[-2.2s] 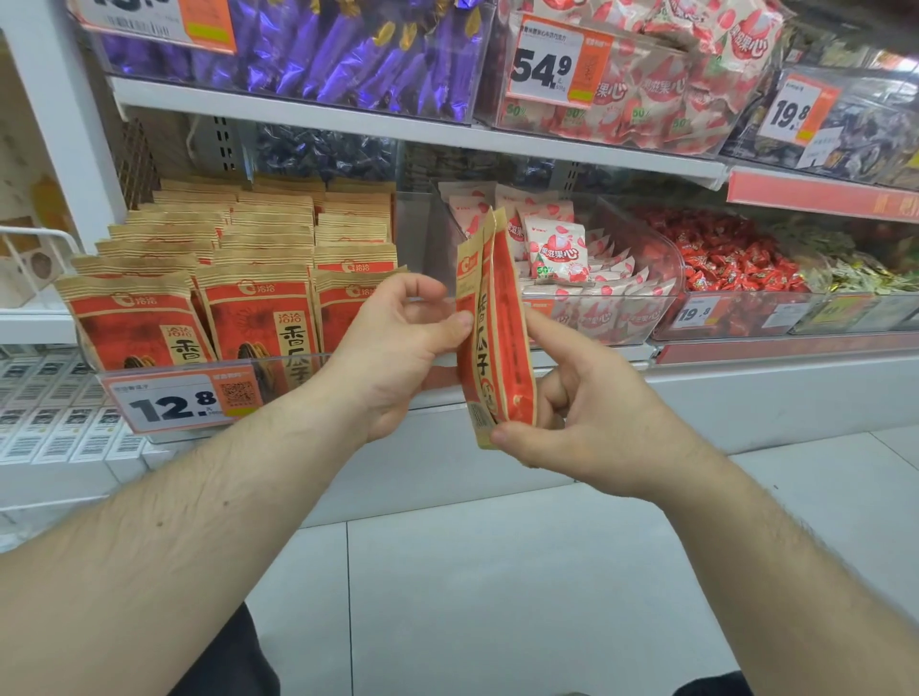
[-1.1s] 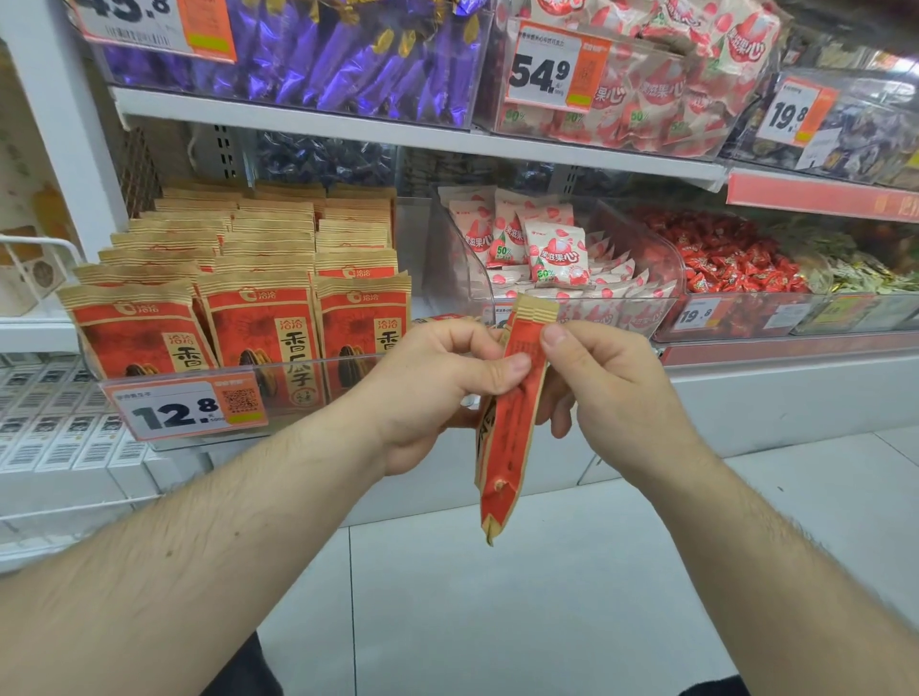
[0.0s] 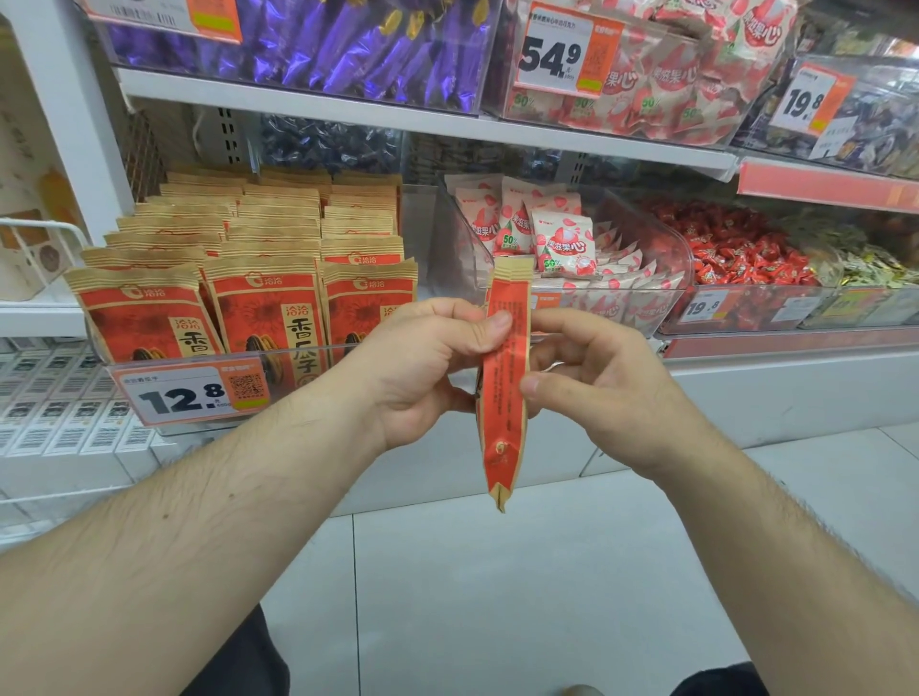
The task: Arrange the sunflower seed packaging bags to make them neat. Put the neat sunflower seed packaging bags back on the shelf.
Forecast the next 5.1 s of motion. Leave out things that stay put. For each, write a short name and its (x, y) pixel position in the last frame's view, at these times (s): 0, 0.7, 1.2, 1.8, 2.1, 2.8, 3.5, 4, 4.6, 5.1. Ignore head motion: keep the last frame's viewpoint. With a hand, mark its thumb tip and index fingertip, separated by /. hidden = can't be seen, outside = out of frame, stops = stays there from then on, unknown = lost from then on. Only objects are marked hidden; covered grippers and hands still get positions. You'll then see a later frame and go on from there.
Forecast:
red and tan sunflower seed bags: (504, 382) (487, 352) (488, 353) (497, 329) (500, 339) (518, 332) (510, 337) (563, 165) (426, 157) (442, 161)
left hand: (517, 328)/(496, 335) (489, 293)/(490, 293) (486, 293)/(489, 295) (485, 306)/(465, 309) (464, 332)/(443, 343) (450, 340)/(464, 331) (464, 321)/(470, 308) (398, 221)/(391, 209) (371, 228)/(350, 203) (400, 218)/(370, 187)
right hand: (515, 384)/(498, 321) (509, 464)/(486, 307) (514, 462)/(492, 308) (480, 438)/(517, 276) (486, 374)/(606, 234) (504, 341)/(529, 294) (529, 333)/(520, 324) (607, 177)/(589, 167) (452, 166)/(444, 164) (464, 167)/(461, 172)

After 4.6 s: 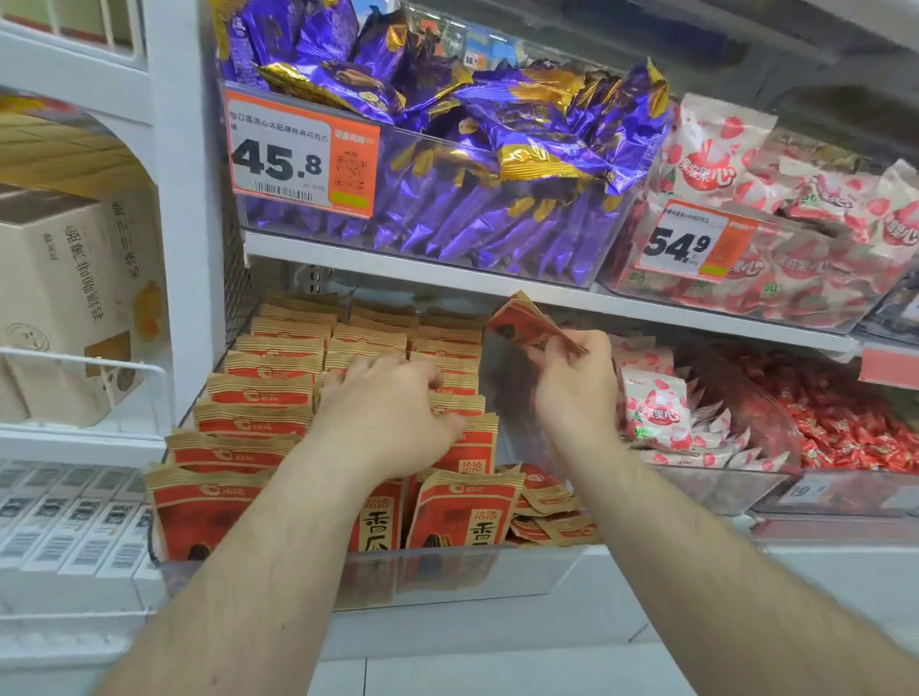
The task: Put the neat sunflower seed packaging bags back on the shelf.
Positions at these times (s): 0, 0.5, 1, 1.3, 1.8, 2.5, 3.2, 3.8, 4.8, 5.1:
red and tan sunflower seed bags: (531, 327) (550, 338) (579, 367) (581, 365) (570, 361) (484, 331) (446, 345) (445, 335) (458, 362) (462, 371)
red and tan sunflower seed bags: hidden hidden hidden hidden hidden hidden (448, 380) (446, 371) (588, 326) (612, 338)
left hand: (469, 409)/(444, 367) (500, 399)/(464, 345) (512, 368)/(483, 312) (511, 389)/(486, 329) (519, 466)/(495, 366) (479, 501)/(507, 387) (476, 508)/(512, 393) (473, 510)/(512, 394) (495, 363)/(469, 378) (439, 382)/(444, 376)
right hand: (555, 336)/(550, 338) (572, 343)/(569, 351) (611, 380)/(602, 368) (612, 376)/(609, 361) (608, 368)/(602, 353) (516, 324)/(497, 323) (472, 351)/(467, 364) (474, 391)/(461, 383) (633, 339)/(616, 335) (662, 348)/(644, 358)

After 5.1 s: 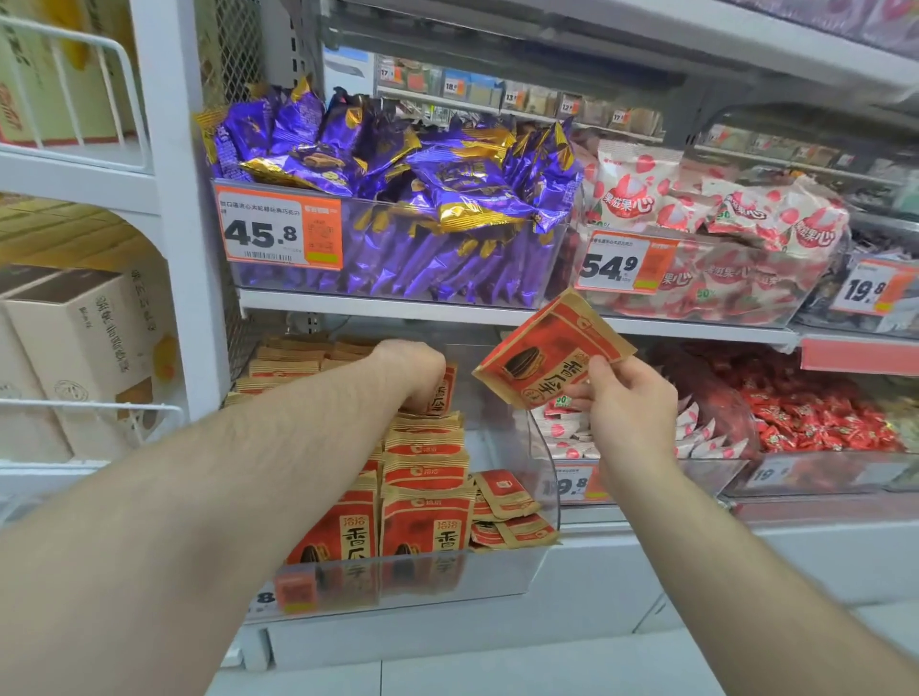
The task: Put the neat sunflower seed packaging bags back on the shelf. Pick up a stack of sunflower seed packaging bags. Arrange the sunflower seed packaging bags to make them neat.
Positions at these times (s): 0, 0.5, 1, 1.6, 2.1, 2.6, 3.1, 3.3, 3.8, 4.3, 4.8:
red and tan sunflower seed bags: (553, 353) (574, 359) (582, 365) (620, 465) (626, 554) (602, 548) (608, 554) (611, 544) (602, 516) (603, 512) (608, 583)
left hand: (419, 399)/(425, 394) (423, 397)/(430, 378) (414, 368)/(433, 370) (605, 475)/(623, 442) (616, 574)/(618, 544) (592, 565)/(596, 543) (589, 565)/(599, 546) (589, 557)/(602, 537) (578, 522)/(589, 506) (575, 505)/(562, 493) (635, 573)/(609, 539)
right hand: (597, 357)/(579, 368) (618, 371)/(601, 370) (626, 384)/(613, 380) (684, 422)/(654, 456) (688, 465)/(655, 495) (667, 465)/(631, 489) (664, 494)/(639, 540) (663, 506)/(639, 549) (648, 521)/(627, 561) (590, 627)/(601, 482) (669, 565)/(626, 540)

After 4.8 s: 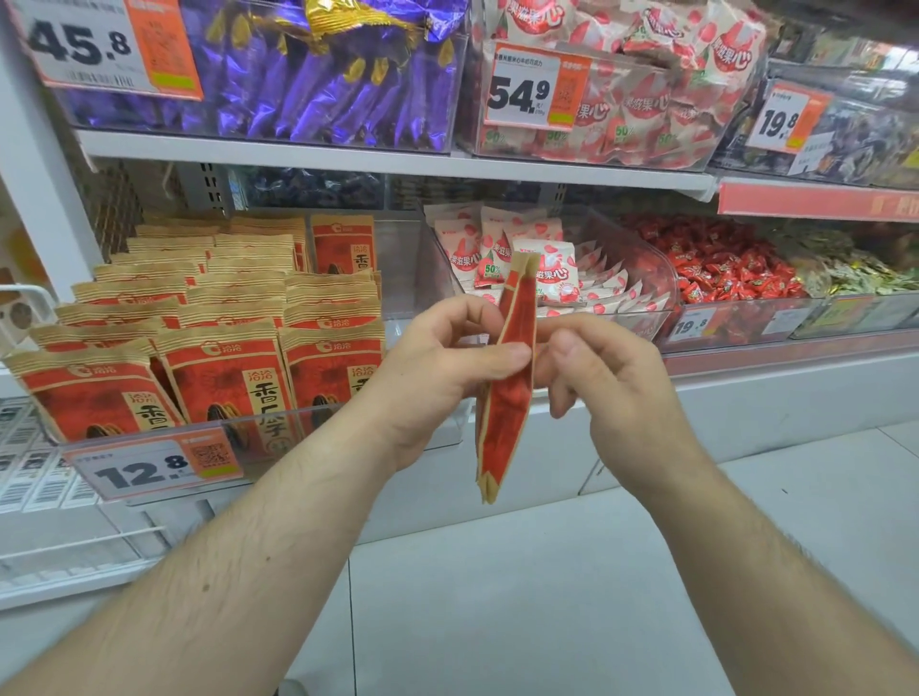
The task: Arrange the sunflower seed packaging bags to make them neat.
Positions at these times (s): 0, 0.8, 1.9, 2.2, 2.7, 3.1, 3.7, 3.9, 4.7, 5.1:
red and tan sunflower seed bags: (507, 376) (524, 400) (511, 386) (495, 363) (499, 364) (512, 354) (529, 379) (538, 399) (525, 373) (520, 365)
left hand: (532, 363)/(511, 342) (535, 365)/(509, 372) (517, 351)/(502, 363) (501, 321)/(495, 340) (509, 321)/(507, 318) (479, 320)/(486, 334) (495, 356)/(486, 360) (506, 376)/(495, 376) (488, 347)/(481, 352) (482, 338)/(477, 345)
right hand: (557, 336)/(524, 335) (545, 328)/(527, 354) (525, 393)/(511, 337) (505, 454)/(491, 311) (521, 459)/(504, 321) (493, 436)/(520, 299) (570, 323)/(577, 293) (619, 311)/(581, 352) (573, 335)/(542, 358) (565, 342)/(540, 366)

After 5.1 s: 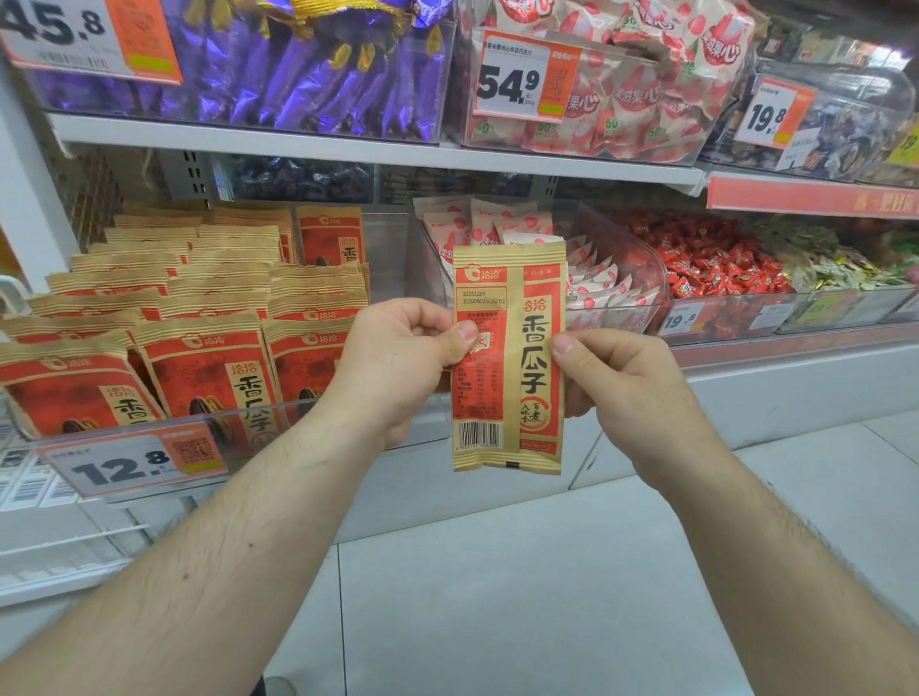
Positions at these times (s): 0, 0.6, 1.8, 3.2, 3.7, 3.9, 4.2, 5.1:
red and tan sunflower seed bags: (508, 357) (492, 338) (505, 412) (486, 377) (480, 369) (478, 363) (495, 353) (566, 342)
left hand: (471, 330)/(466, 337) (452, 314)/(449, 323) (542, 371)/(521, 366) (495, 310)/(465, 329) (482, 297)/(455, 319) (477, 293)/(454, 313) (471, 290)/(460, 309) (499, 352)/(504, 365)
right hand: (554, 334)/(529, 358) (528, 399)/(510, 344) (538, 321)/(540, 393) (483, 457)/(485, 355) (502, 468)/(486, 345) (498, 466)/(486, 332) (482, 462)/(504, 310) (517, 368)/(576, 301)

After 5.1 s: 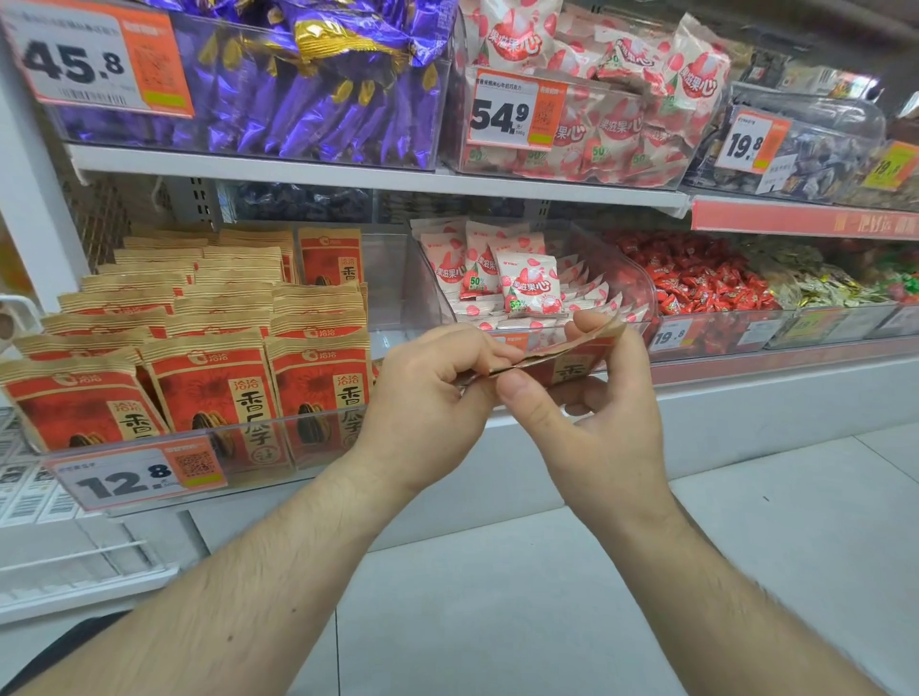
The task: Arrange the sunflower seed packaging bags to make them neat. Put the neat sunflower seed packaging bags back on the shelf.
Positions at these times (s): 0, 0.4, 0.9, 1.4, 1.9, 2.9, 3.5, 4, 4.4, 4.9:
red and tan sunflower seed bags: (553, 359) (542, 361) (519, 399) (490, 389) (412, 178) (329, 274) (330, 280) (323, 277) (325, 273) (351, 253)
left hand: (491, 368)/(495, 380) (502, 364)/(495, 373) (489, 370)/(478, 370) (457, 321)/(452, 313) (348, 284)/(325, 244) (332, 371)/(343, 274) (329, 369)/(346, 276) (335, 376)/(337, 282) stops
right hand: (506, 383)/(561, 320) (563, 348)/(556, 332) (546, 352)/(534, 351) (542, 343)/(521, 357) (456, 186)/(441, 174) (341, 258)/(359, 251) (331, 280)/(349, 275) (335, 283)/(328, 274) (330, 267)/(327, 263) (363, 225)/(351, 237)

